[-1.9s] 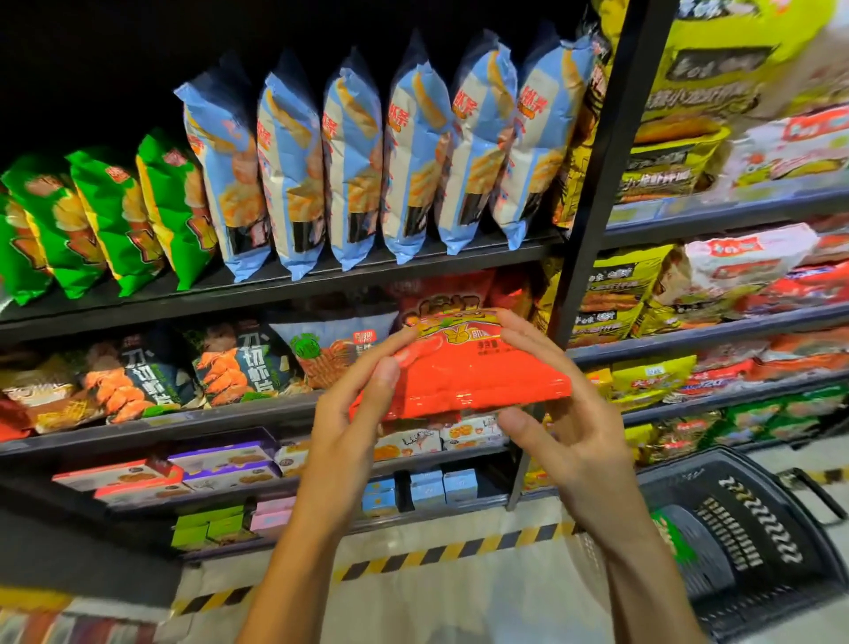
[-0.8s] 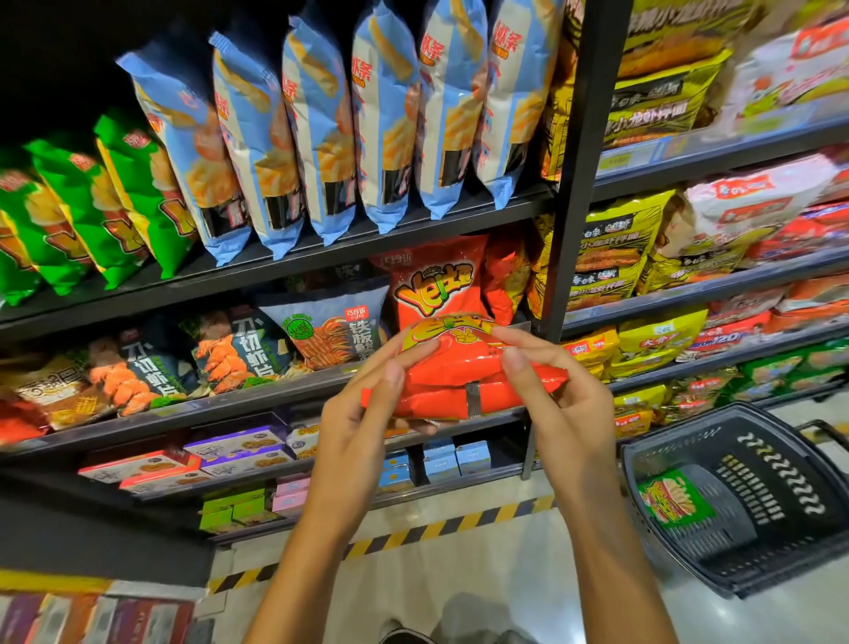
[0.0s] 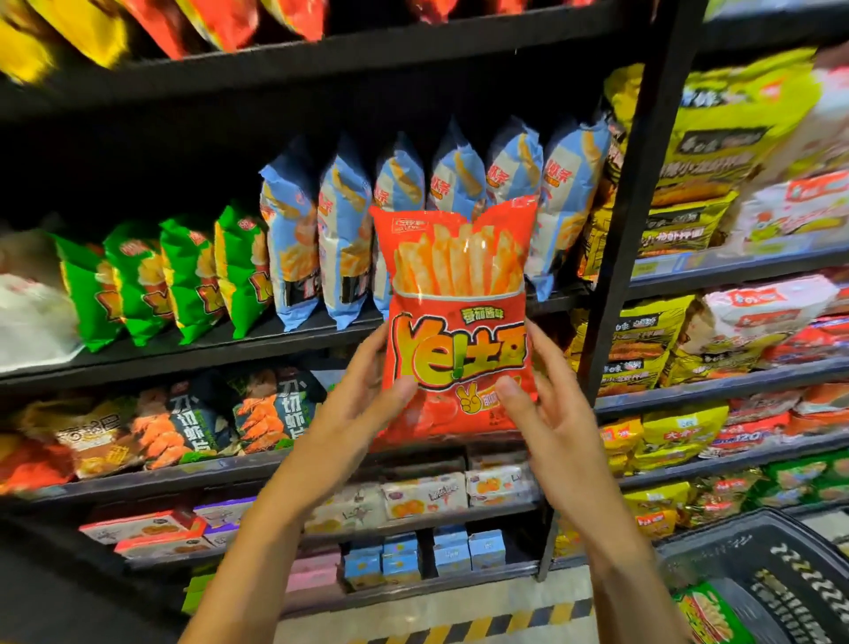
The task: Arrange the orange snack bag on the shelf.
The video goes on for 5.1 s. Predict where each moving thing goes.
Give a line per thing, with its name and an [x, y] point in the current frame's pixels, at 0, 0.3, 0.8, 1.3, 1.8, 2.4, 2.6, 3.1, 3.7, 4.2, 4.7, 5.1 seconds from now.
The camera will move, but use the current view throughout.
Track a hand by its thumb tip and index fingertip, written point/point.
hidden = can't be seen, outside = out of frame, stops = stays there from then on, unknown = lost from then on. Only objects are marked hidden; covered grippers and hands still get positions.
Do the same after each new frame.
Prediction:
orange fries snack bag: [456, 323] [303, 70] outside outside outside outside outside stops
orange fries snack bag: [299, 17] [299, 17] [299, 17] [299, 17] [299, 17] [299, 17] [299, 17] outside outside outside [348, 293] [367, 387]
left hand: [423, 375]/[409, 318] [336, 212]/[334, 158] outside outside outside outside outside [150, 75]/[161, 63] [155, 80]/[159, 60] [297, 114]/[255, 30] [336, 296]/[338, 276] [334, 376]/[357, 364]
right hand: [501, 384]/[520, 320] [429, 199]/[444, 107] outside outside outside outside outside outside outside [321, 139]/outside [387, 326]/[395, 268] [369, 332]/[396, 304]

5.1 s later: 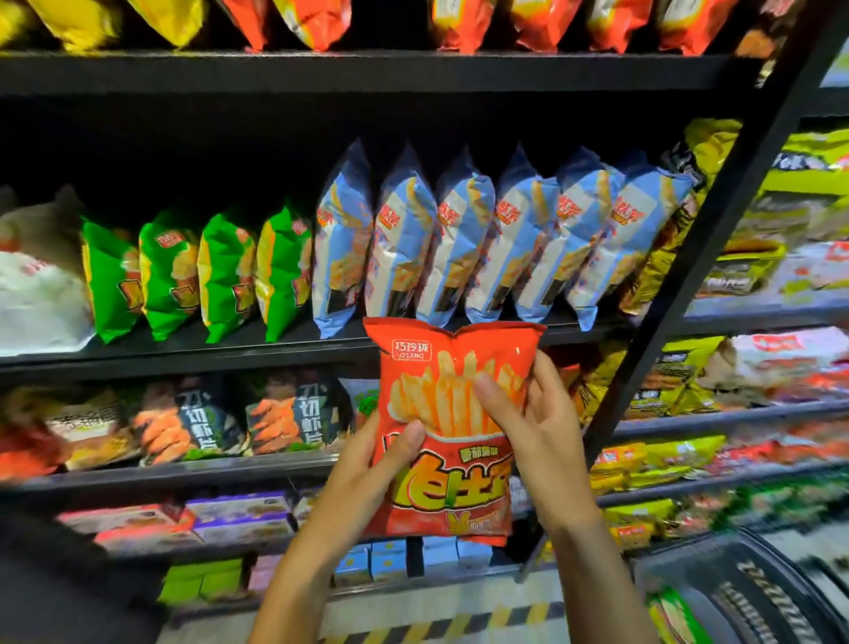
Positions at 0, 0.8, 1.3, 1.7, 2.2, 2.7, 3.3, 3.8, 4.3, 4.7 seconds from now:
orange fries snack bag: [448, 428] [444, 460] [448, 468] [442, 473] [413, 439] [452, 428] [416, 407] [374, 401] [443, 388] [456, 402]
left hand: [433, 422]/[435, 400] [438, 438]/[412, 400] [433, 409]/[426, 406] [417, 410]/[410, 423] [373, 385]/[379, 380] unknown
right hand: [471, 378]/[487, 345] [487, 407]/[472, 407] [485, 408]/[483, 416] [511, 385]/[528, 463] [429, 447]/[442, 398] [500, 397]/[469, 397] [502, 389]/[465, 371] [462, 396]/[425, 372] [473, 406]/[472, 370] [502, 430]/[526, 359]

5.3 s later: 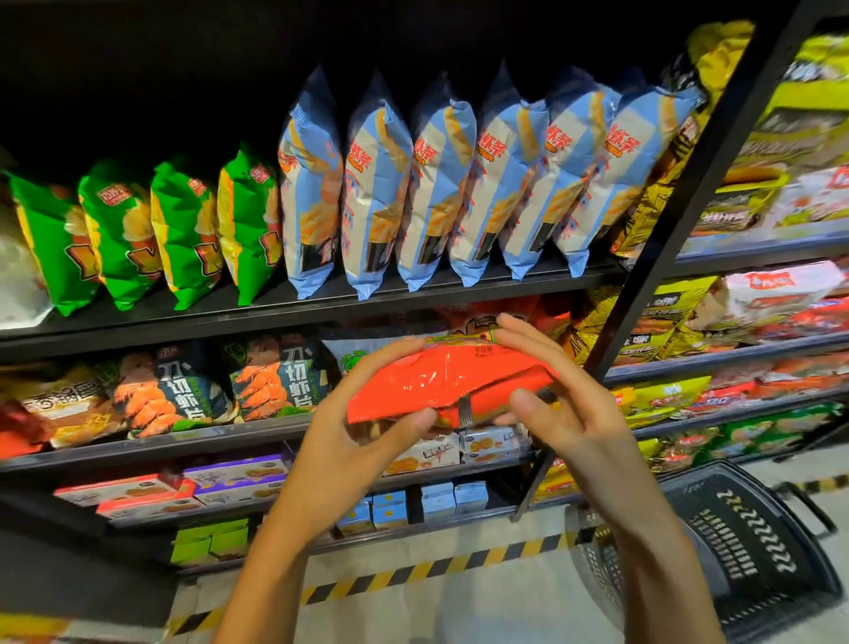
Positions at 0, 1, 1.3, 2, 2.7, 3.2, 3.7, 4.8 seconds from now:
orange fries snack bag: [448, 385] [453, 419] [464, 422] [514, 235] outside outside outside outside
left hand: [434, 417]/[424, 347] [375, 378]/[441, 423] [380, 385]/[438, 372] [439, 299]/[388, 212] outside outside outside outside
right hand: [507, 391]/[494, 338] [538, 373]/[498, 382] [544, 376]/[498, 386] [550, 312]/[566, 210] outside outside outside outside

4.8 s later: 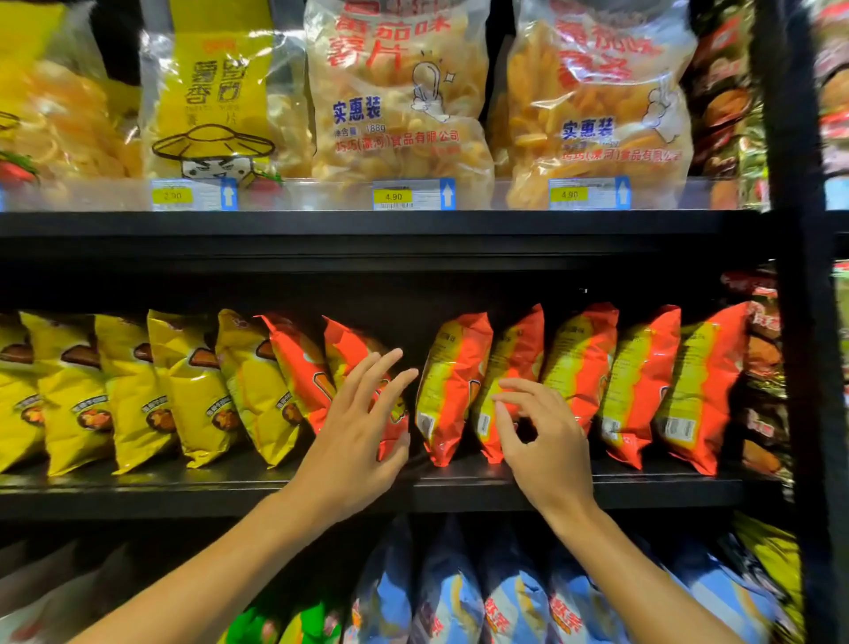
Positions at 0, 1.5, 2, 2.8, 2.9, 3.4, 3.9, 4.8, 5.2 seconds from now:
orange fries snack bag: [361, 372] [298, 520] outside outside outside outside outside outside outside
left hand: [413, 433]/[414, 369] outside/[231, 526] outside outside outside outside outside outside outside
right hand: [500, 409]/[495, 401] [298, 635]/[365, 525] outside outside outside outside outside outside outside

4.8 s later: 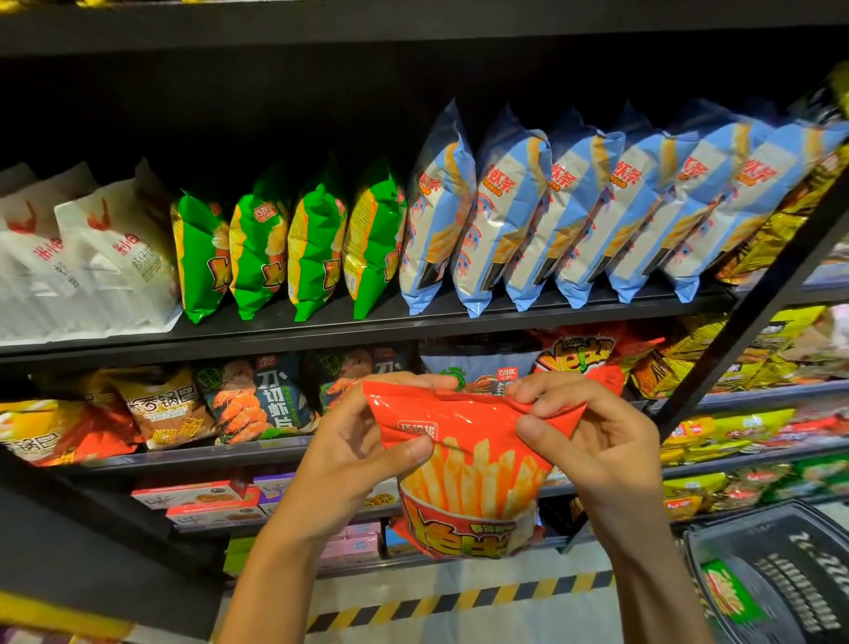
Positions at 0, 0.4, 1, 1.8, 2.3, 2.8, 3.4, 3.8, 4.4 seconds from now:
orange fries snack bag: [468, 465] [442, 398] [485, 380] [431, 353] [435, 354] [472, 363] [466, 386] [482, 387] [483, 385]
left hand: [439, 440]/[435, 385] [417, 382]/[381, 318] [406, 379]/[436, 342] [389, 360]/[390, 340] [383, 365]/[382, 337] [433, 403]/[402, 318] [390, 375]/[423, 342] [456, 436]/[436, 349] [435, 390]/[453, 353]
right hand: [528, 420]/[533, 405] [487, 424]/[492, 375] [531, 382]/[503, 368] [488, 372]/[463, 345] [471, 401]/[480, 331] [497, 380]/[504, 337] [477, 450]/[481, 363] [518, 398]/[507, 351] [517, 380]/[504, 358]

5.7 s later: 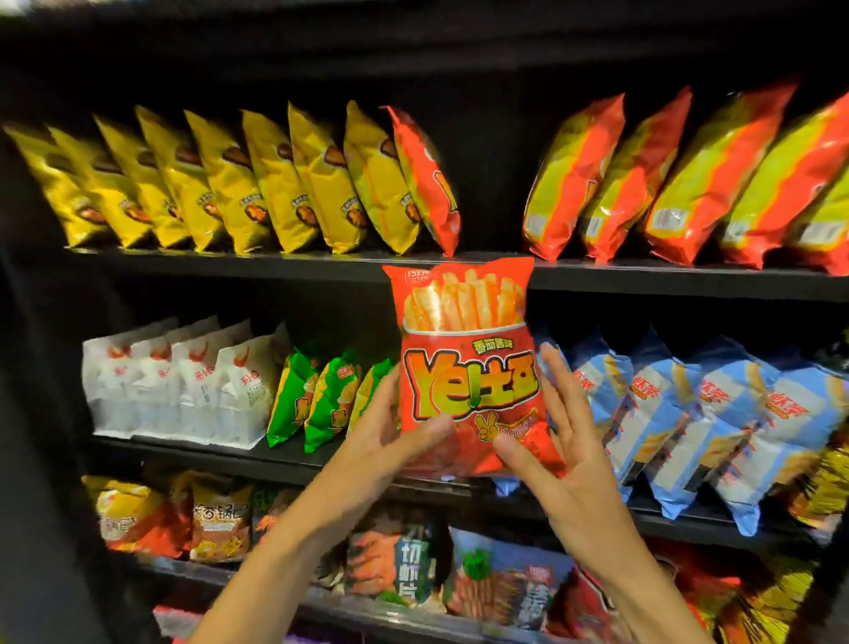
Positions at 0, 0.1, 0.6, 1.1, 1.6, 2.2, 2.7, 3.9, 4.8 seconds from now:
orange fries snack bag: [467, 369] [466, 332] [467, 144] [506, 150] [515, 176] [513, 182] [516, 175] [516, 175] hidden
orange fries snack bag: [426, 179] [426, 179] [426, 179] [426, 179] [426, 179] [426, 179] [426, 179] [314, 375] [254, 613]
left hand: [450, 428]/[434, 362] [452, 385]/[442, 336] [478, 194]/[439, 140] [512, 197]/[471, 126] [518, 214]/[484, 146] [519, 211]/[496, 132] [323, 274]/[331, 256] [265, 423]/[283, 392] [201, 562]/[241, 538]
right hand: [497, 443]/[539, 352] [498, 402]/[538, 313] [545, 211]/[604, 133] [540, 202]/[596, 117] [536, 213]/[575, 144] [541, 202]/[577, 143] [414, 210]/[432, 147] [284, 510]/[290, 439] [267, 559]/[291, 535]

